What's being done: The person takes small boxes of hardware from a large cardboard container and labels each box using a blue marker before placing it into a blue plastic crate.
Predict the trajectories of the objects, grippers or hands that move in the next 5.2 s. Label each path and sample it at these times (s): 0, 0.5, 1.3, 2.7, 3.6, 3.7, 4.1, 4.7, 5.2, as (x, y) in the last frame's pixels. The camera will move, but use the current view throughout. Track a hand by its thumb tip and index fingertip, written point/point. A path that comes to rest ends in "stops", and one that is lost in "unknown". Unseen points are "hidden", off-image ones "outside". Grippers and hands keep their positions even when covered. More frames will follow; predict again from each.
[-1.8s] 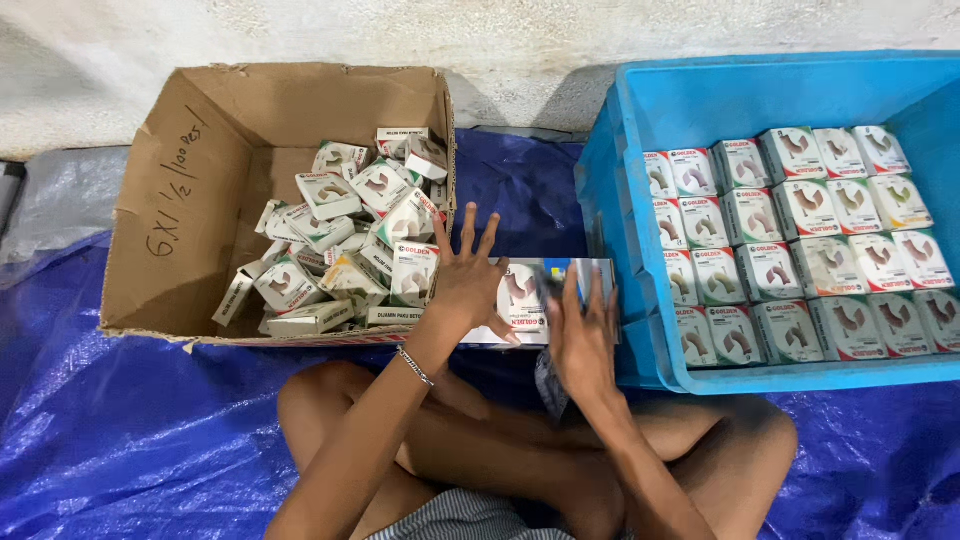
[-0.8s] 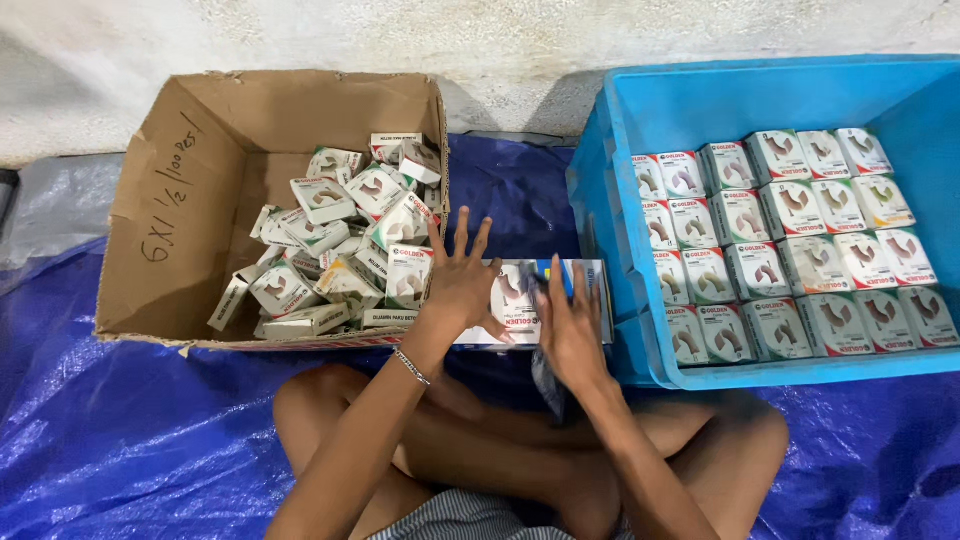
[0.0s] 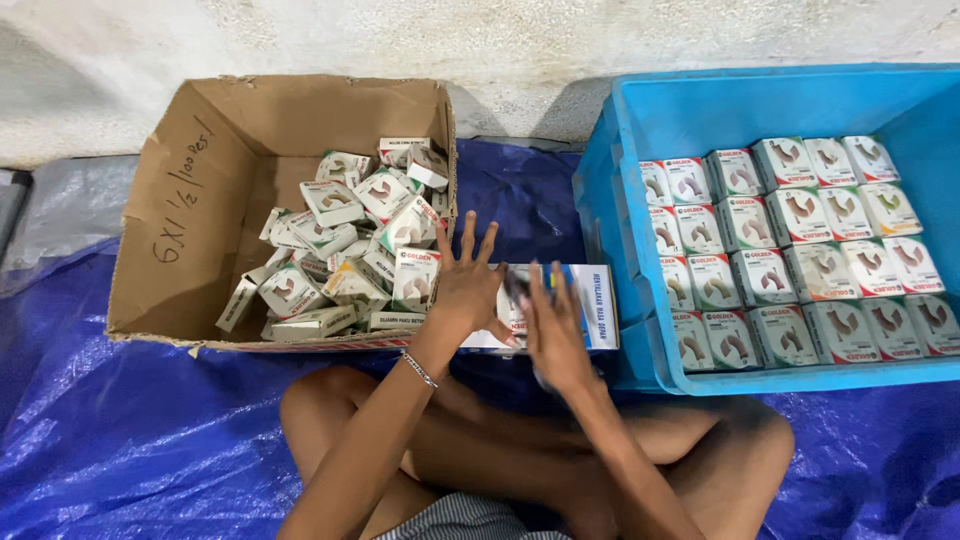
blue patterned cloth: (537, 337) (566, 369) (543, 323) (542, 329) (526, 332) (525, 337) (538, 331) (546, 332) (552, 325)
left hand: (512, 346)/(503, 267) (542, 357)/(536, 258) (513, 342)/(514, 257) (512, 337)/(521, 257) (509, 337)/(522, 260) (506, 337)/(522, 260) (534, 335)/(520, 257) (538, 316)/(505, 289) (529, 301)/(515, 274)
right hand: (524, 305)/(534, 263) (591, 319)/(593, 284) (549, 315)/(533, 299) (555, 274)/(559, 238) (535, 317)/(535, 288) (509, 341)/(531, 293) (526, 273)/(536, 247) (549, 267)/(547, 268) (558, 281)/(550, 285)

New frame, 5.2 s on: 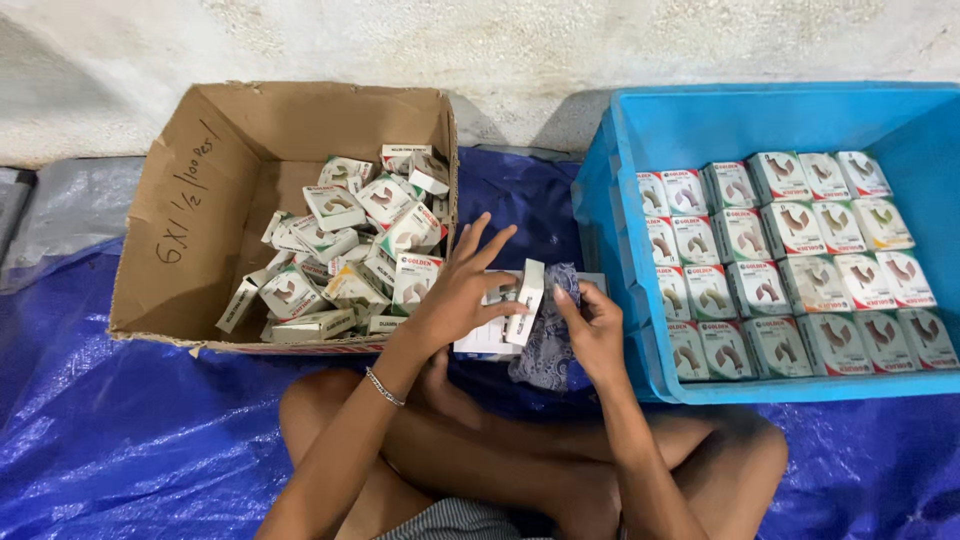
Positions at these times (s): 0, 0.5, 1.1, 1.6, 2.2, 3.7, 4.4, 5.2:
blue patterned cloth: (552, 333) (546, 346) (551, 353) (567, 330) (554, 335) (528, 291) (530, 287) (525, 319)
left hand: (530, 310)/(517, 283) (523, 329)/(507, 314) (525, 361)/(505, 275) (518, 349)/(516, 280) (515, 348)/(507, 277) (529, 348)/(504, 290) (526, 352)/(509, 292) (516, 342)/(515, 287)
right hand: (558, 290)/(551, 294) (548, 307)/(536, 318) (565, 323)/(553, 339) (577, 265)/(580, 248) (547, 314)/(538, 294) (536, 299)/(522, 274) (539, 300)/(531, 274) (543, 327)/(527, 300)

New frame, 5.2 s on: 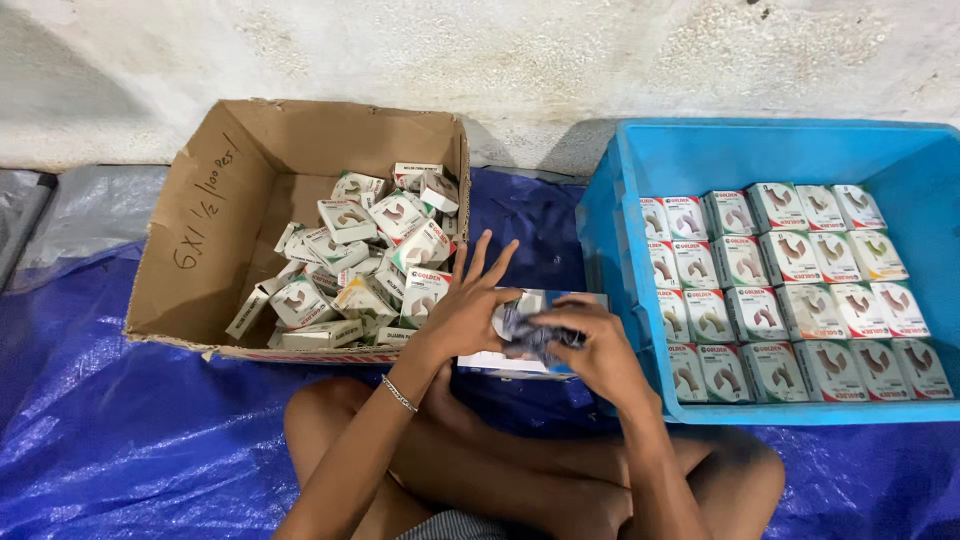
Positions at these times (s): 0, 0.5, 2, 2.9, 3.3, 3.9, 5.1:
blue patterned cloth: (531, 332) (533, 324) (557, 302) (556, 304) (555, 307) (559, 302) (575, 294)
left hand: (520, 354)/(521, 301) (533, 360)/(520, 301) (526, 344)/(515, 325) stops
right hand: (547, 340)/(533, 313) (549, 333)/(535, 307) (553, 307)/(562, 291) (558, 315)/(558, 296) (551, 329)/(556, 308) (555, 317)/(563, 301) (574, 294)/(580, 288)

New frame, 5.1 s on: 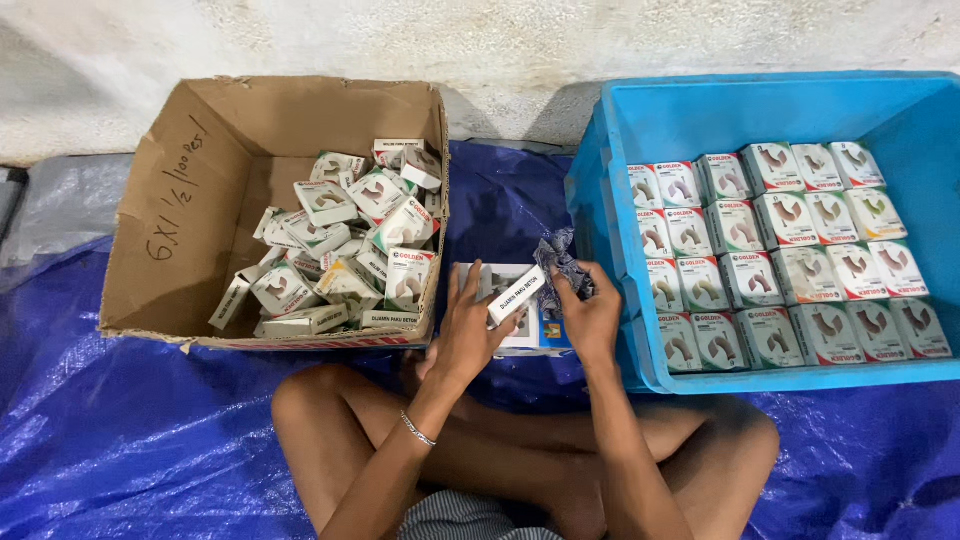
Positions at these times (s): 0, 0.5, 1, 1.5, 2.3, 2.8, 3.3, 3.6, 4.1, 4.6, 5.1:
small white printed hardware box: (516, 295) (517, 291) (508, 301) (512, 301) (520, 292) (519, 293) (520, 292) (516, 299) (520, 296) (514, 301) (518, 317)
blue patterned cloth: (561, 267) (558, 278) (540, 283) (551, 279) (505, 303) (507, 307) (507, 304) (556, 276) (563, 279) (557, 291) (532, 285)
left hand: (519, 320)/(504, 298) (522, 307)/(517, 272) (516, 314)/(498, 298) (523, 311)/(499, 302) (508, 324)/(499, 299) (508, 301)/(498, 294) (509, 328)/(495, 279) (523, 317)/(505, 302) (522, 317)/(501, 300) (513, 307)/(484, 265) (515, 354)/(503, 283)
right hand: (560, 267)/(567, 261) (557, 275)/(556, 279) (538, 298)/(551, 276) (544, 299)/(558, 280) (504, 319)/(510, 299) (506, 325)/(515, 307) (505, 323)/(511, 299) (552, 289)/(566, 273) (554, 293)/(565, 281) (553, 291)/(567, 281) (534, 302)/(535, 278)

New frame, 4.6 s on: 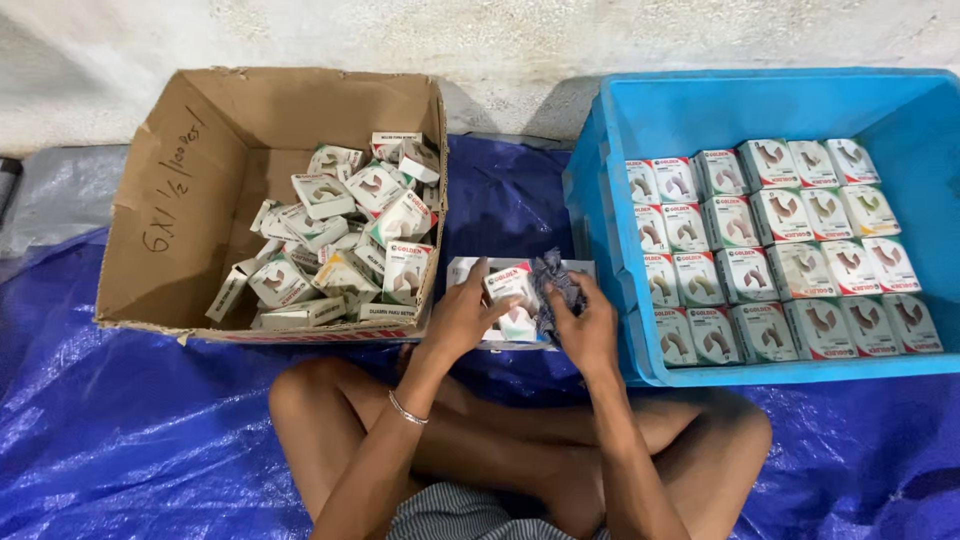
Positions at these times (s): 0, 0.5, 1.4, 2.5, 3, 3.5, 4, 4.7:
blue patterned cloth: (555, 283) (529, 278) (519, 313) (516, 299) (515, 292) (515, 287) (518, 283) (510, 311)
left hand: (511, 300)/(482, 258) (512, 347)/(501, 276) stops
right hand: (551, 284)/(565, 274) (532, 295)/(533, 271) (520, 334)/(518, 315) (510, 317)/(510, 298) (510, 305)/(513, 290) (509, 303)/(515, 286) (514, 299)/(520, 283) (508, 328)/(509, 312)

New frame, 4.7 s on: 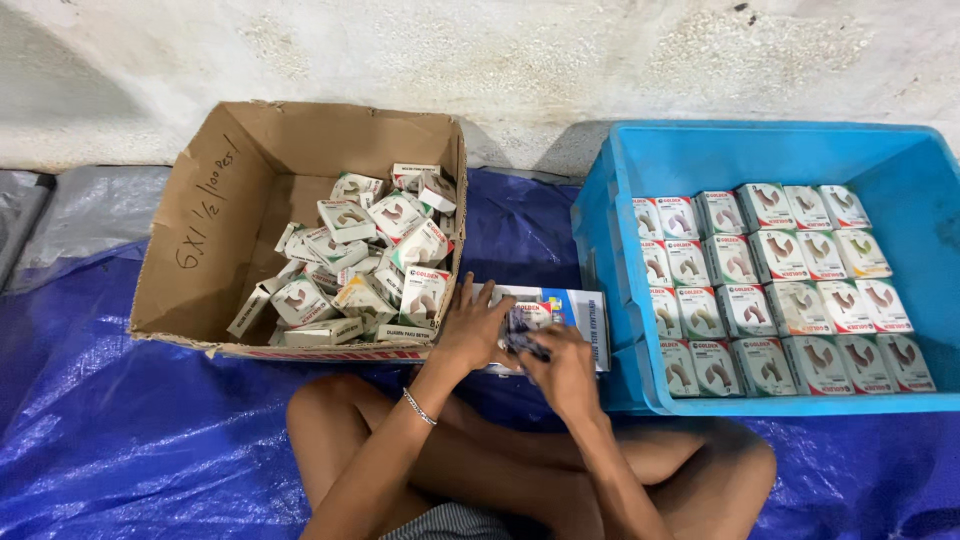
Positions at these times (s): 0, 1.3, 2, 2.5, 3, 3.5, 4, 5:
blue patterned cloth: (522, 336) (546, 327) (527, 325) (527, 301) (548, 302) (549, 332) (531, 327) (558, 321)
right hand: (520, 352)/(521, 336) (539, 347)/(544, 330) (513, 343)/(523, 321) (523, 319)/(533, 299) (544, 317)/(555, 305) (546, 343)/(554, 325) (523, 345)/(532, 330) (551, 329)/(563, 320)

